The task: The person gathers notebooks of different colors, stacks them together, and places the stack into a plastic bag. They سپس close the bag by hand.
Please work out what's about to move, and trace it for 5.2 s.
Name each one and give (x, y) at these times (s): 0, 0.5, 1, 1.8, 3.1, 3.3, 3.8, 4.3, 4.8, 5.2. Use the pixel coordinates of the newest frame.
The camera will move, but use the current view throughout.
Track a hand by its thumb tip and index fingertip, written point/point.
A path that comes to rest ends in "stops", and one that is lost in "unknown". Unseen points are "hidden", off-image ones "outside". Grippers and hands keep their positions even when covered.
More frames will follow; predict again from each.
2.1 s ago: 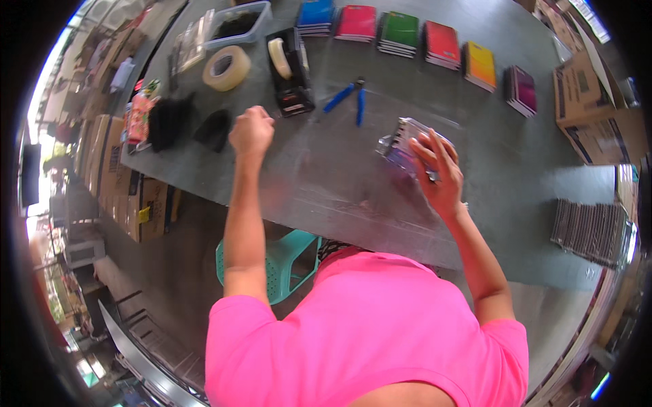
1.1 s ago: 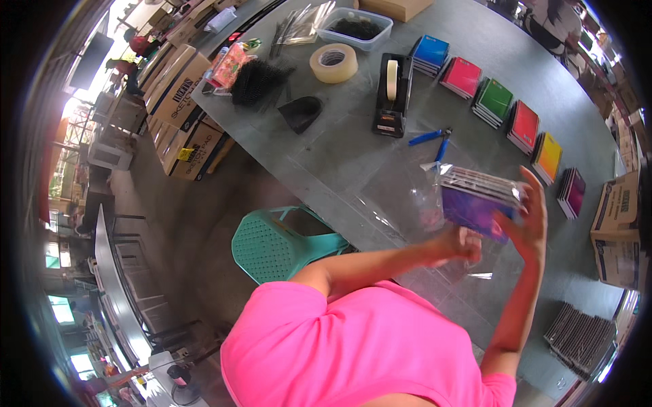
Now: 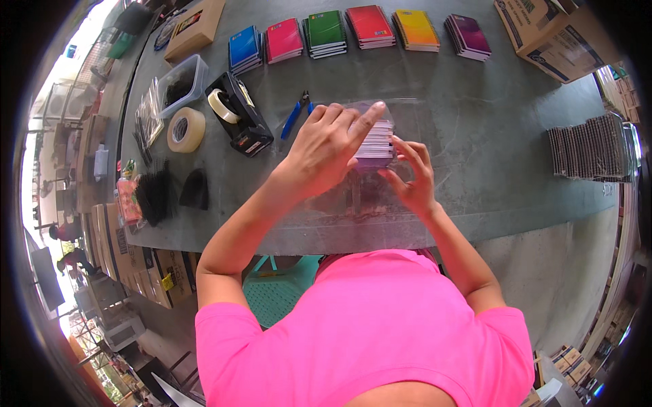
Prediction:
plastic-wrapped notebook pack with purple cover: (372, 140) (374, 143) (364, 139) (369, 145) (352, 153) (354, 154) (352, 151) (438, 148) (579, 164) (553, 149)
left hand: (354, 158)/(374, 116) (358, 144)/(361, 140) (343, 162)/(349, 150) (360, 135)/(363, 122) (237, 120)/(243, 129) (248, 155)/(250, 162) (357, 161)/(350, 169) (416, 169)/(416, 121) (555, 179)/(577, 171) (470, 144)/(481, 128)
right hand: (381, 173)/(392, 141) (386, 165)/(372, 149) (381, 165)/(370, 150) (373, 140)/(372, 122) (380, 155)/(360, 137) (375, 157)/(354, 138) (366, 169)/(349, 136) (441, 125)/(428, 120) (566, 207)/(562, 199) (533, 163)/(547, 153)

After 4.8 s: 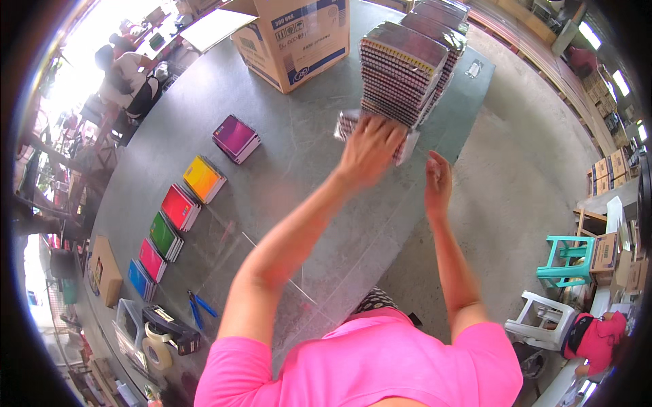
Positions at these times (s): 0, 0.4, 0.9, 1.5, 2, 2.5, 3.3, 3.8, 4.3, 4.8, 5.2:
plastic-wrapped notebook pack with purple cover: (375, 135) (362, 140) (357, 143) stops
stack of assorted-color spiral notebooks: hidden hidden (146, 270) (177, 250) (211, 249) (224, 245) (253, 231) (279, 195) (298, 192) (257, 227) (266, 219)
left hand: (387, 161)/(395, 127) (303, 218)/(299, 197) (147, 270)/(139, 279) (155, 254)/(152, 248) (178, 251)/(180, 237) (210, 249)/(207, 245) (214, 190)/(208, 185) (289, 204)/(283, 203) (251, 158)/(258, 145) (191, 211)/(187, 208) (217, 188)/(202, 181)
right hand: (426, 161)/(420, 155) (368, 162)/(370, 140) (265, 173)/(258, 156) (173, 250)/(176, 245) (210, 234)/(210, 240) (228, 227)/(227, 233) (253, 218)/(253, 219) (290, 177)/(280, 186) (306, 156)/(290, 173) (251, 194)/(244, 212) (278, 200)/(264, 205)

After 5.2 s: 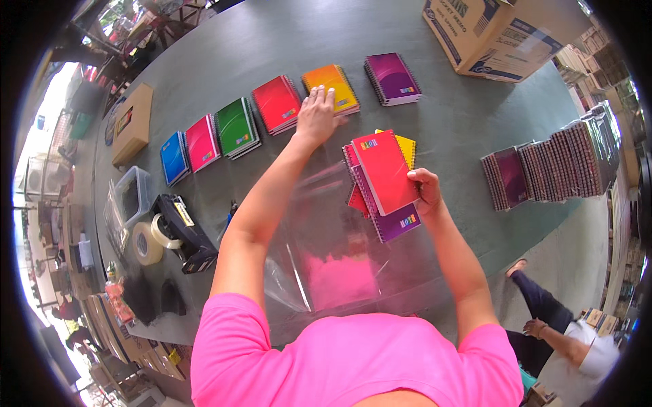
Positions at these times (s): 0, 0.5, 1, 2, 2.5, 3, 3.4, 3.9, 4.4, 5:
stack of assorted-color spiral notebooks: (384, 181) (413, 182) (414, 200) (343, 281) (323, 277) (258, 268) (285, 267) (292, 268) (325, 262) (335, 251)
clear plastic wrapping sheet: (336, 244) (336, 244) (336, 244) (336, 244) (336, 244) (326, 252) (309, 282) stops
left hand: (344, 110)/(331, 92) (430, 148)/(418, 127) (401, 88)/(397, 81) (305, 259)/(320, 253) (293, 303)/(296, 287) (265, 288)/(248, 257) (290, 299)/(266, 247) (301, 296)/(276, 252) (332, 282)/(297, 238) (335, 272)/(306, 241)
right hand: (411, 173)/(393, 166) (430, 169)/(411, 164) (434, 192)/(414, 189) (357, 256)/(335, 257) (324, 244)/(306, 254) (344, 260)/(345, 223) (304, 303)/(310, 230) (339, 285)/(340, 215) (319, 298)/(337, 240) (321, 277)/(340, 235)

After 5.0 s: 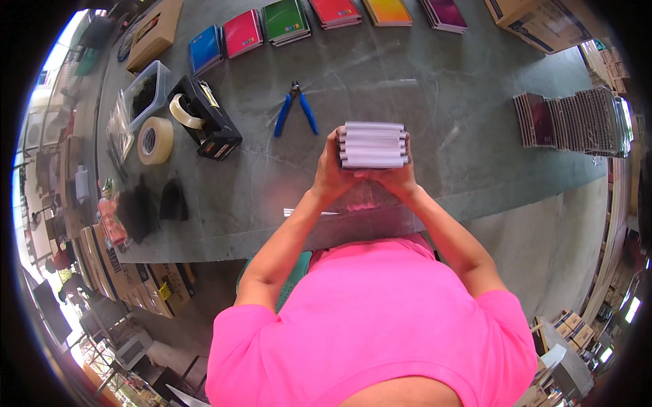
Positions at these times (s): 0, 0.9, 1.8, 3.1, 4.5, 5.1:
stack of assorted-color spiral notebooks: (373, 147) (358, 137) (353, 138) stops
clear plastic wrapping sheet: (362, 153) (373, 154) (384, 152) (351, 142) (340, 141) (345, 145)
left hand: (371, 170)/(346, 129) (370, 151)/(326, 136) (403, 170)/(394, 166) (312, 108)/(310, 105) (298, 121)/(295, 117) (329, 126)/(311, 115)
right hand: (355, 173)/(381, 129) (416, 133)/(426, 119) (421, 148)/(418, 161) (355, 170)/(356, 155) (354, 167)/(350, 141) (347, 170)/(348, 141)

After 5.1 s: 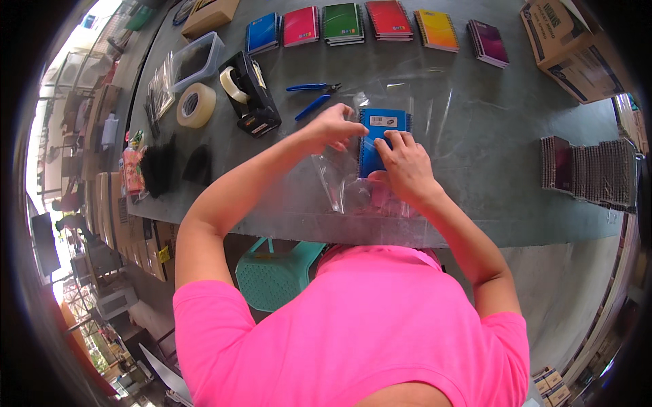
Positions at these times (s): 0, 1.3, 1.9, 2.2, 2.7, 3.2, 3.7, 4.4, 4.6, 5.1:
clear plastic wrapping sheet: (377, 148) (386, 148) (392, 147) (388, 147) (392, 149) (385, 152) (386, 140) (393, 138) (394, 136) (394, 132)
left hand: (365, 129)/(349, 116) (351, 110)/(350, 111) (317, 96)/(306, 100) (241, 102)/(247, 114) (271, 132)/(264, 135) (394, 141)/(375, 126) (380, 139)/(357, 113) (392, 155)/(375, 104) (378, 179)/(378, 153) (372, 160)/(392, 135)
right hand: (373, 173)/(379, 147) (389, 169)/(395, 146) (394, 165)/(407, 155) (392, 142)/(402, 138) (400, 154)/(408, 105) (392, 153)/(410, 108) (407, 139)/(413, 128) (407, 155)/(429, 124) (415, 166)/(425, 145) (398, 171)/(395, 140)

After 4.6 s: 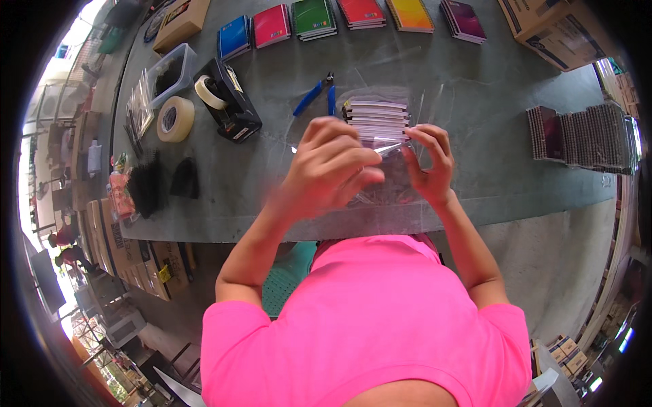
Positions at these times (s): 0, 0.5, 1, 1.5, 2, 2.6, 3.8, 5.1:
left hand: (366, 169)/(362, 142) (358, 150)/(374, 122) (372, 159)/(380, 133) (368, 140)/(373, 113) (360, 136)/(373, 113) (355, 158)/(361, 142) (374, 146)/(367, 156) (371, 91)/(377, 105)
right hand: (402, 150)/(410, 128) (385, 157)/(378, 126) (386, 143)/(381, 126) (384, 130)/(393, 92) (386, 126)/(378, 113) (381, 150)/(370, 132) (381, 154)/(371, 124) (411, 99)/(389, 103)

